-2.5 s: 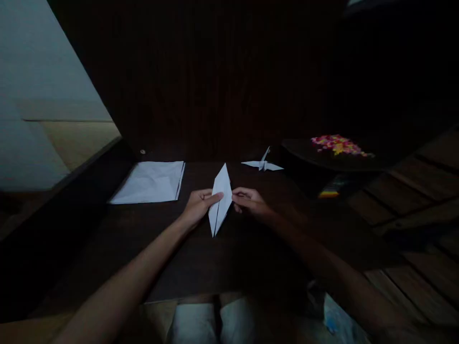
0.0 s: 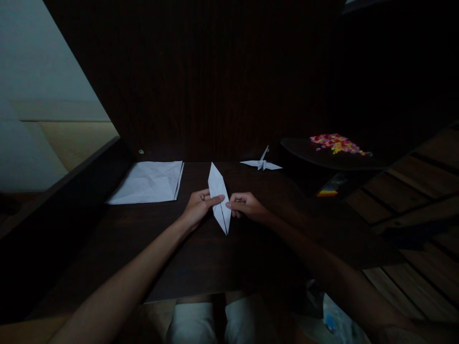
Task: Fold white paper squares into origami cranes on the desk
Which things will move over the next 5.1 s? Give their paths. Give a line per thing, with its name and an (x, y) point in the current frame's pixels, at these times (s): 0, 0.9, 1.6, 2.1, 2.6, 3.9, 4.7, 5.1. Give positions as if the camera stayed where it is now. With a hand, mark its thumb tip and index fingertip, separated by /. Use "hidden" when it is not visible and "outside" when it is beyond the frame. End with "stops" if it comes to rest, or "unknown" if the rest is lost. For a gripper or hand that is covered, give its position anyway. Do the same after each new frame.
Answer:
left hand: (227, 197)/(225, 195) (225, 195)/(226, 195) (224, 196)/(215, 190) (223, 198)/(216, 194) (222, 199)/(217, 194) (225, 199)/(219, 200) (225, 198)/(218, 195) (225, 194)/(222, 195)
right hand: (225, 205)/(231, 211) (228, 195)/(233, 200) (228, 198)/(233, 190) (227, 198)/(232, 194) (227, 200)/(233, 195) (227, 198)/(232, 195) (227, 198)/(232, 193) (229, 196)/(235, 189)

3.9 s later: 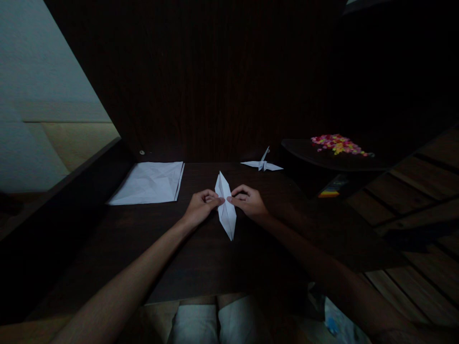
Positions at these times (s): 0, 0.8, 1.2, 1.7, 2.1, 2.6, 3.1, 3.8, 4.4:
left hand: (226, 200)/(219, 201) (226, 199)/(218, 196) (225, 195)/(222, 195) (227, 198)/(224, 195) (226, 197)/(225, 192) (227, 197)/(227, 194) (225, 197)/(227, 190) (222, 193)/(219, 186) (224, 194)/(222, 193)

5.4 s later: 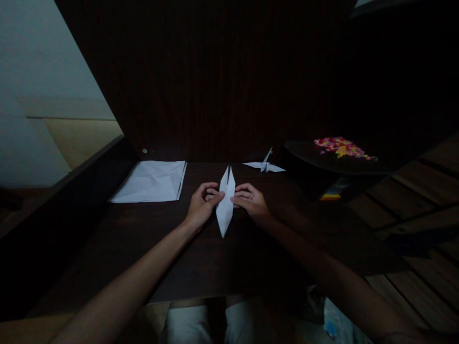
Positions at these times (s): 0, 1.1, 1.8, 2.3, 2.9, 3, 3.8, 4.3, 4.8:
partly folded white paper crane: (226, 202) (230, 208) (233, 219) (230, 236) (227, 210) (228, 210) (229, 205) (224, 202) (226, 202)
left hand: (225, 193)/(218, 186) (230, 199)/(224, 195) (238, 210)/(237, 207) (239, 226)/(239, 224) (230, 200)/(230, 198) (230, 198)/(230, 198) (232, 199)/(230, 203) (222, 192)/(215, 182) (217, 198)/(222, 193)
right hand: (230, 199)/(236, 191) (231, 199)/(237, 201) (229, 202)/(236, 208) (233, 196)/(235, 209) (228, 202)/(230, 214) (228, 202)/(232, 215) (232, 195)/(237, 208) (231, 197)/(232, 192) (233, 200)/(230, 195)

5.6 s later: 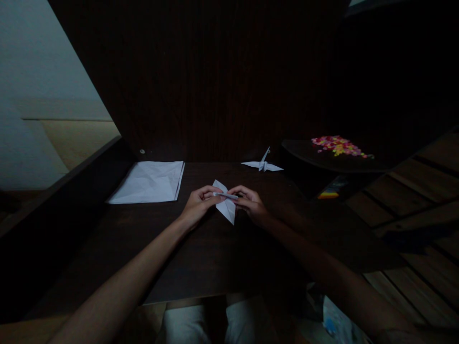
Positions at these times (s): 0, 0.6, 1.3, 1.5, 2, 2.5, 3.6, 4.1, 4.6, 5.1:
partly folded white paper crane: (225, 202) (226, 199) (227, 204) (227, 204) (230, 213) (227, 209) (227, 204) (224, 200) (224, 188) (225, 186)
left hand: (226, 198)/(223, 193) (226, 193)/(222, 200) (229, 199)/(226, 190) (230, 200)/(229, 196) (232, 205)/(228, 210) (227, 195)/(221, 208) (227, 196)/(225, 203) (222, 192)/(221, 192) (226, 199)/(222, 182) (224, 197)/(230, 188)
right hand: (232, 200)/(229, 194) (229, 195)/(231, 198) (230, 196)/(234, 192) (230, 196)/(232, 187) (230, 193)/(234, 203) (225, 204)/(231, 210) (229, 194)/(234, 206) (229, 197)/(229, 193) (234, 197)/(229, 185) (235, 197)/(230, 192)

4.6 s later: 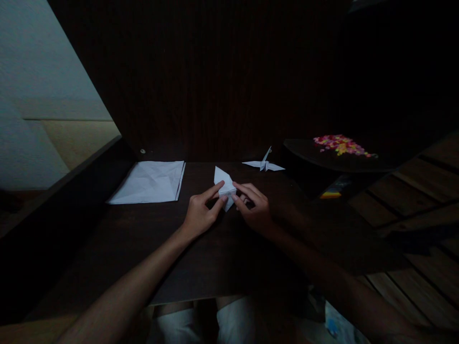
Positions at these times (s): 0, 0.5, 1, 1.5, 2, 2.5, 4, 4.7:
partly folded white paper crane: (225, 188) (226, 186) (228, 197) (226, 194) (228, 203) (227, 201) (230, 212) (234, 222)
left hand: (227, 199)/(224, 182) (225, 198)/(231, 189) (226, 196)/(228, 194) (226, 196)/(219, 186) (230, 200)/(227, 199) (229, 199)/(227, 197) (235, 205)/(231, 209) (238, 219)/(232, 220)
right hand: (235, 197)/(230, 185) (237, 197)/(231, 192) (233, 197)/(232, 187) (232, 192)/(234, 193) (230, 198)/(232, 189) (235, 193)/(238, 210) (228, 199)/(232, 215) (230, 197)/(236, 210)

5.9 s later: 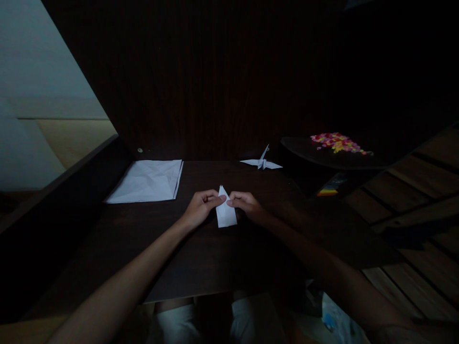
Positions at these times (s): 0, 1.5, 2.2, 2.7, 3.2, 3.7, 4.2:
partly folded white paper crane: (226, 209) (224, 185) (228, 186) (229, 185) (226, 186) (227, 189) (227, 193)
left hand: (228, 198)/(225, 204) (223, 193)/(218, 190) (223, 193)/(225, 192) (227, 198)/(230, 193) (224, 197)/(224, 184) (225, 199)/(225, 196) (226, 199)/(226, 202)
right hand: (227, 202)/(232, 207) (230, 193)/(229, 194) (226, 197)/(228, 195) (227, 194)/(231, 194) (226, 197)/(229, 195) (228, 198)/(236, 189) (228, 195)/(232, 199)

